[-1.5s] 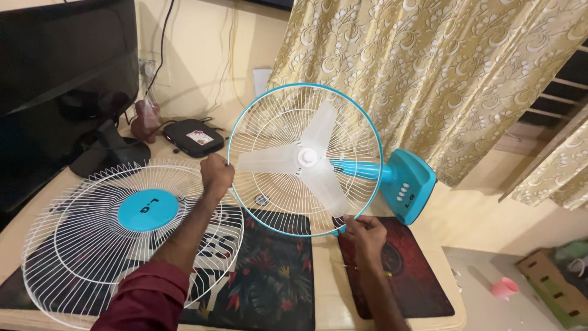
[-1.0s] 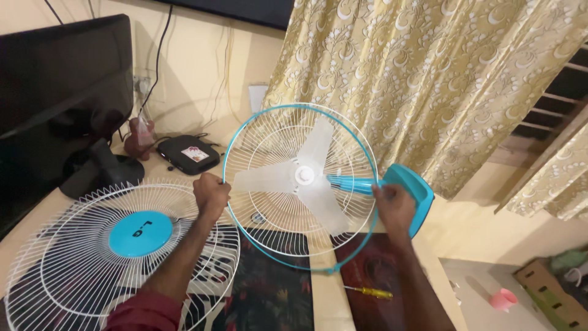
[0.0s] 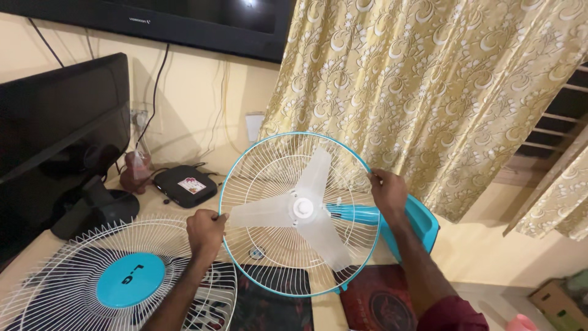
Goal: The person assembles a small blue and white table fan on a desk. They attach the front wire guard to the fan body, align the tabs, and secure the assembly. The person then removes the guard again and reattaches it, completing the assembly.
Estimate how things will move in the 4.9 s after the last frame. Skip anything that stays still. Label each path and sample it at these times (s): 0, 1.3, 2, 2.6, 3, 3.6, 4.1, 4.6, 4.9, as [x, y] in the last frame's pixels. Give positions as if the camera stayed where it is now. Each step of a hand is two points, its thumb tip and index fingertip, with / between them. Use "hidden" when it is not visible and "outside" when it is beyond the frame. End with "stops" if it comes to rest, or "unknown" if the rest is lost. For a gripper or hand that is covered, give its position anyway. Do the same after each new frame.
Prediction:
left hand: [228, 213]/[221, 226] [230, 213]/[222, 221] [231, 229]/[223, 223] [235, 240]/[221, 225] [230, 245]/[220, 236] [230, 248]/[222, 238] [247, 252]/[224, 240] [308, 305]/[305, 297] [316, 313]/[319, 307]
right hand: [369, 174]/[373, 169] [366, 171]/[365, 162] [377, 204]/[384, 196] [350, 256]/[362, 233] [347, 277]/[356, 266] stops

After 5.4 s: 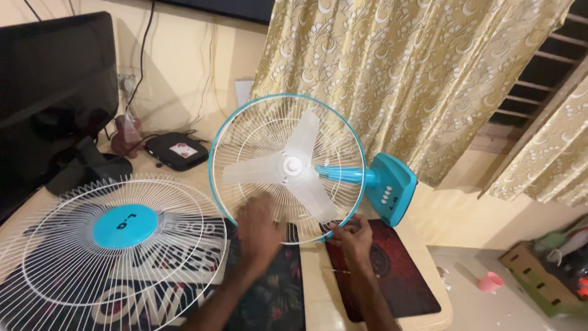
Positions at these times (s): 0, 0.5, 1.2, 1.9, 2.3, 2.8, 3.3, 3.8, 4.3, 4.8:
left hand: [282, 217]/[268, 198] [217, 176]/[215, 171] [218, 175]/[213, 173] [218, 181]/[214, 178] [218, 178]/[215, 173] [218, 176]/[214, 174] [219, 178]/[215, 174] [221, 184]/[217, 178] [224, 208]/[217, 200] [245, 226]/[217, 202]
right hand: [333, 224]/[345, 214] [333, 223]/[346, 213] [336, 219]/[349, 209] [355, 172]/[365, 174] [358, 137]/[359, 135] [355, 130]/[355, 126] [356, 133]/[356, 129] [358, 143]/[360, 138] [362, 186]/[366, 186] [350, 211]/[353, 210]

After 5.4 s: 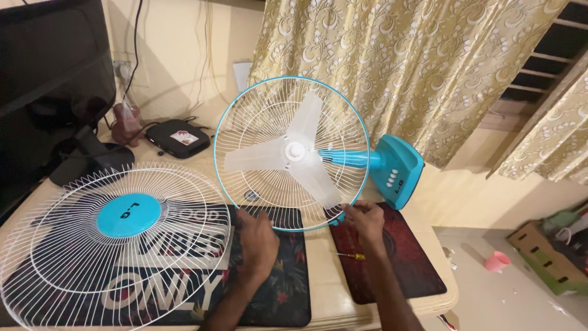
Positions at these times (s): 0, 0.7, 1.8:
blue plastic guard ring: [291, 154] [293, 177] [297, 149]
left hand: [268, 223]/[263, 208] [292, 239]/[293, 230] [316, 232]/[321, 222]

